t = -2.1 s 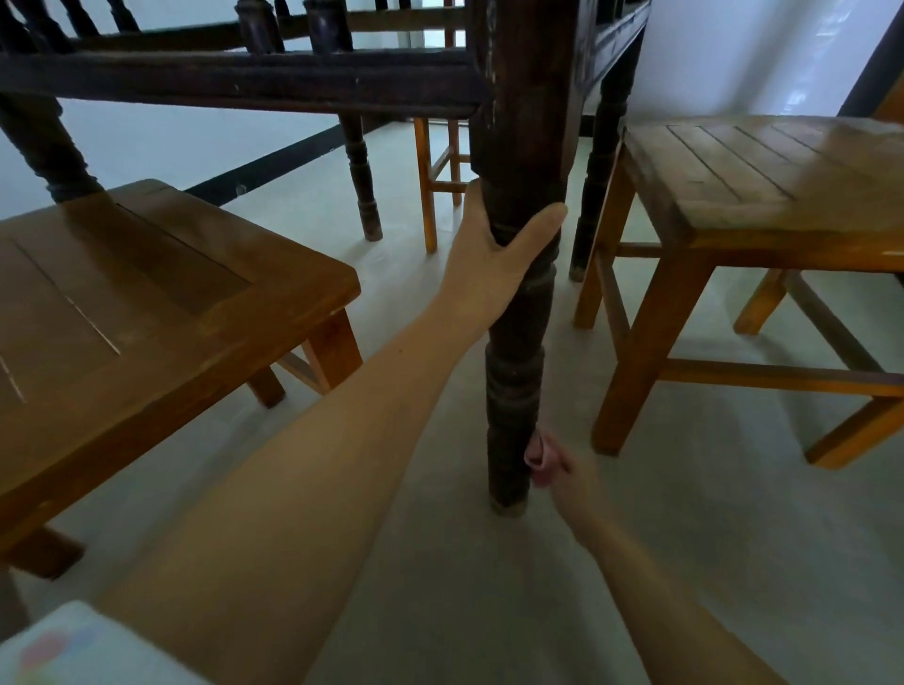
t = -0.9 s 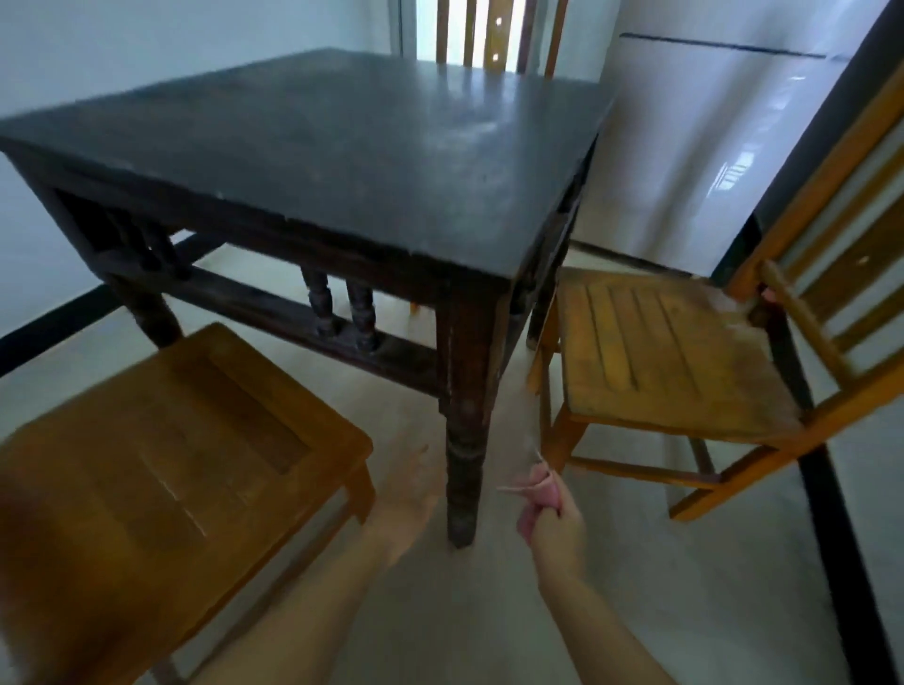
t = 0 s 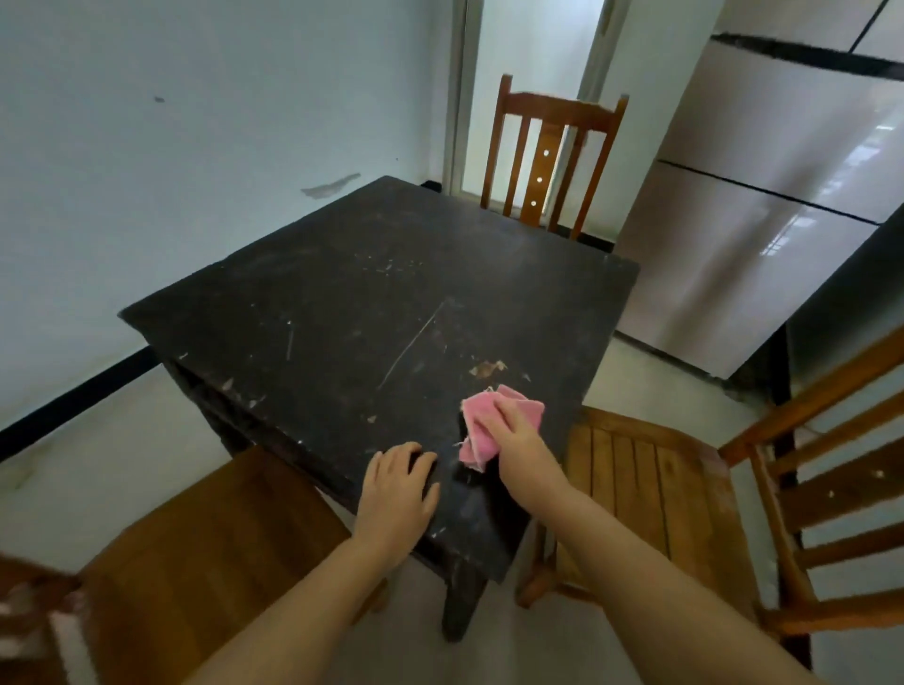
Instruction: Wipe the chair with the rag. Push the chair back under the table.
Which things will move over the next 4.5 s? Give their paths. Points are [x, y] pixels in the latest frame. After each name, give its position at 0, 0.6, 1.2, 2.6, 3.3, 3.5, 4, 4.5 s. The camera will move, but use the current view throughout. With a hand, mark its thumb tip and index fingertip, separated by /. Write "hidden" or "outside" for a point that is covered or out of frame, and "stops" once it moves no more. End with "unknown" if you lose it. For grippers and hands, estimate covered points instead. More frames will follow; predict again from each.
wooden slat-back chair: [184, 579] [184, 579] [184, 579] [152, 610] [253, 556] [273, 529] [281, 511] [313, 518]
left hand: [436, 476]/[433, 446] [347, 460]/[343, 410] unknown
right hand: [495, 437]/[474, 406] [416, 446]/[405, 384] outside outside outside outside/[55, 519] outside/[62, 484] outside

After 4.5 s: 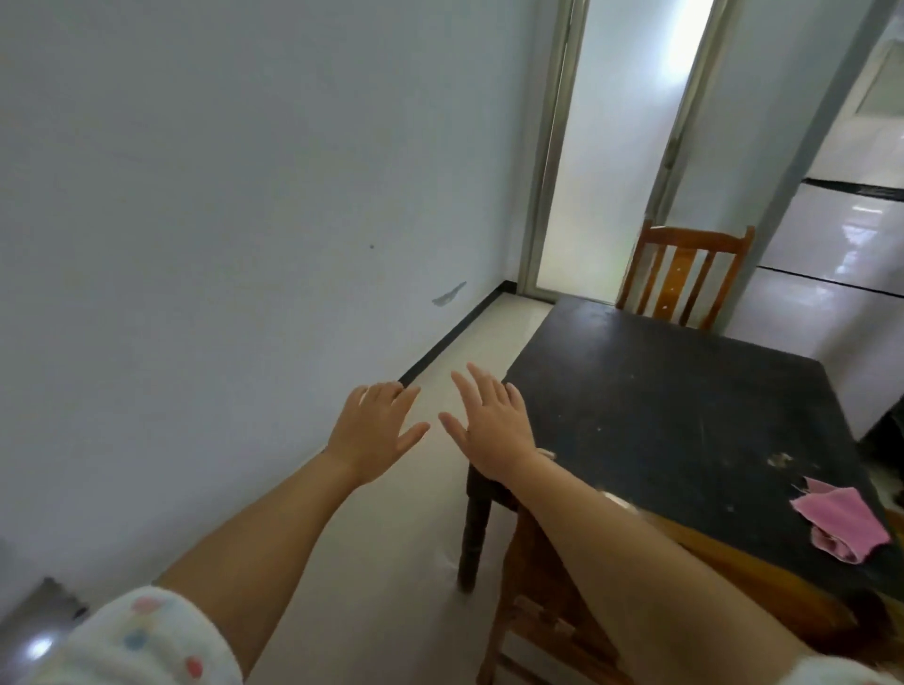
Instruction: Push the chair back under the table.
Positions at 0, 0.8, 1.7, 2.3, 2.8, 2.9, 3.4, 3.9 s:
wooden slat-back chair: [678, 282] [678, 282] [678, 282] [678, 282] [678, 282] [678, 282] [675, 297] [663, 316]
left hand: [429, 420]/[413, 393] [358, 350]/[355, 342] [454, 244]/[456, 245] [540, 225]/[542, 220] [641, 208]/[653, 202] [666, 209]/[680, 204] [711, 233]/[733, 233] [703, 238]/[717, 242]
right hand: [440, 408]/[455, 366] [400, 350]/[410, 334] [477, 259]/[488, 254] [564, 230]/[573, 226] [665, 199]/[680, 196] [689, 197]/[707, 194] [711, 235]/[724, 240] [684, 236]/[672, 240]

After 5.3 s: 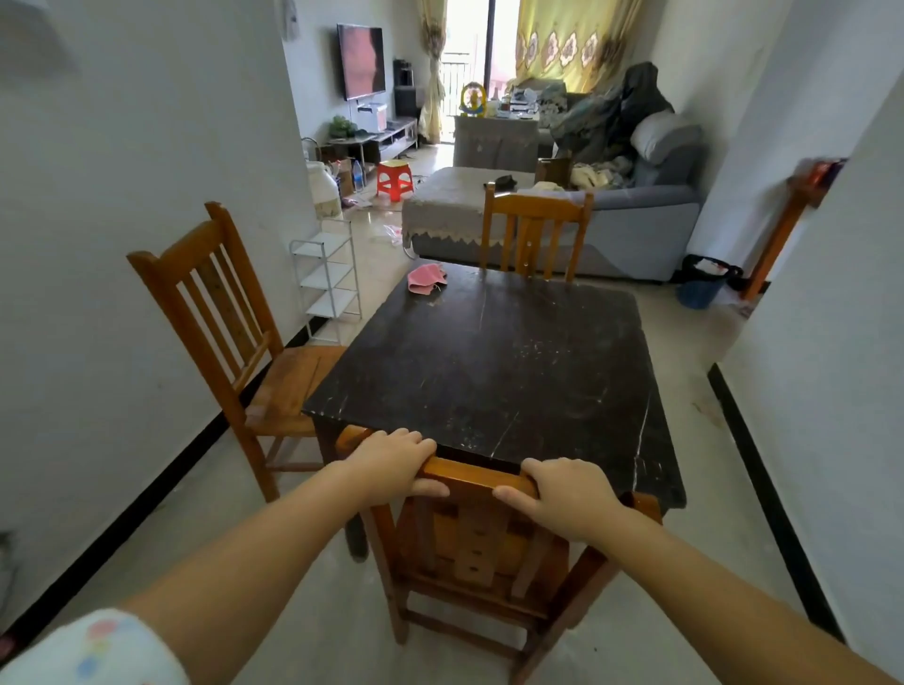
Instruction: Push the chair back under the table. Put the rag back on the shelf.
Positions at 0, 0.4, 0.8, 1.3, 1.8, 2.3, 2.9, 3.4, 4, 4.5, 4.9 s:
wooden slat-back chair: [480, 544] [435, 507] stops
wooden slat-back chair: [254, 367] [254, 367] [254, 367] [254, 367] [254, 367] [256, 362] [278, 374] [299, 363] [335, 372] [348, 378] [346, 374]
left hand: [451, 484]/[434, 454] [301, 387]/[287, 358] [136, 386]/[120, 364] [92, 298]/[83, 280] [119, 232]/[119, 218] [198, 249]/[216, 241] [198, 264]/[221, 260] [214, 238]/[243, 243] [270, 248]/[293, 249] [285, 250]/[303, 247] [292, 219]/[314, 227]
right hand: [489, 487]/[518, 483] [328, 374]/[336, 343] [167, 365]/[176, 338] [157, 290]/[173, 276] [158, 232]/[177, 225] [176, 251]/[203, 234] [187, 273]/[205, 270] [221, 264]/[236, 261] [266, 248]/[276, 262] [281, 251]/[285, 263] [286, 239]/[298, 253]

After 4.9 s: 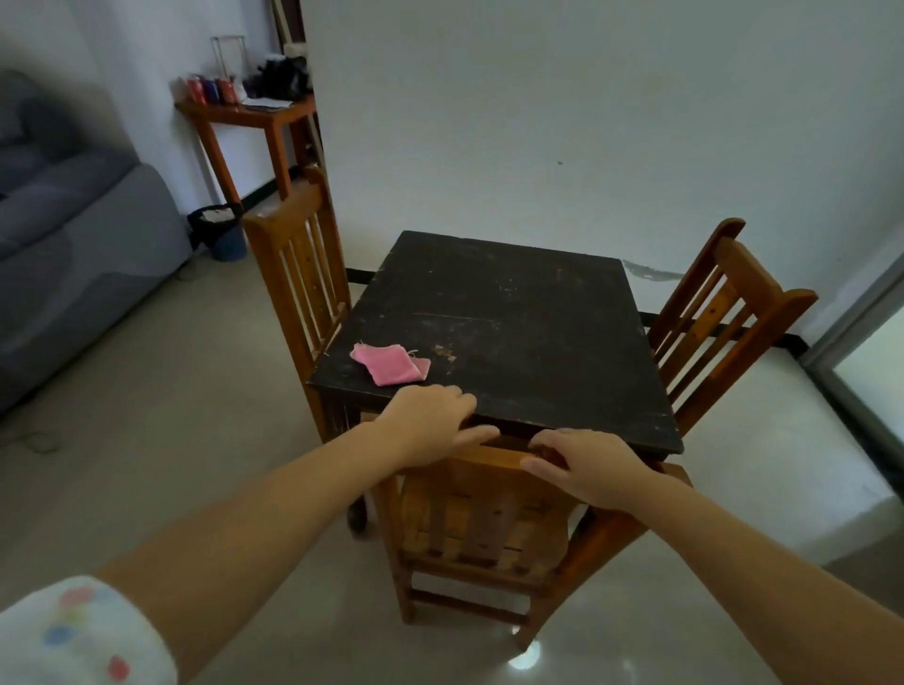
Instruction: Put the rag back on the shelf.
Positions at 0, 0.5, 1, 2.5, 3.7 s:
pink rag: [390, 363] [390, 363] [378, 360] outside outside
wooden slat-back chair: [487, 523] [467, 511] [467, 511] hidden hidden
left hand: [499, 425]/[469, 411] [376, 331]/[367, 337] [343, 349]/[345, 338] outside outside
right hand: [516, 459]/[521, 447] [416, 339]/[418, 328] [370, 355]/[374, 331] outside outside

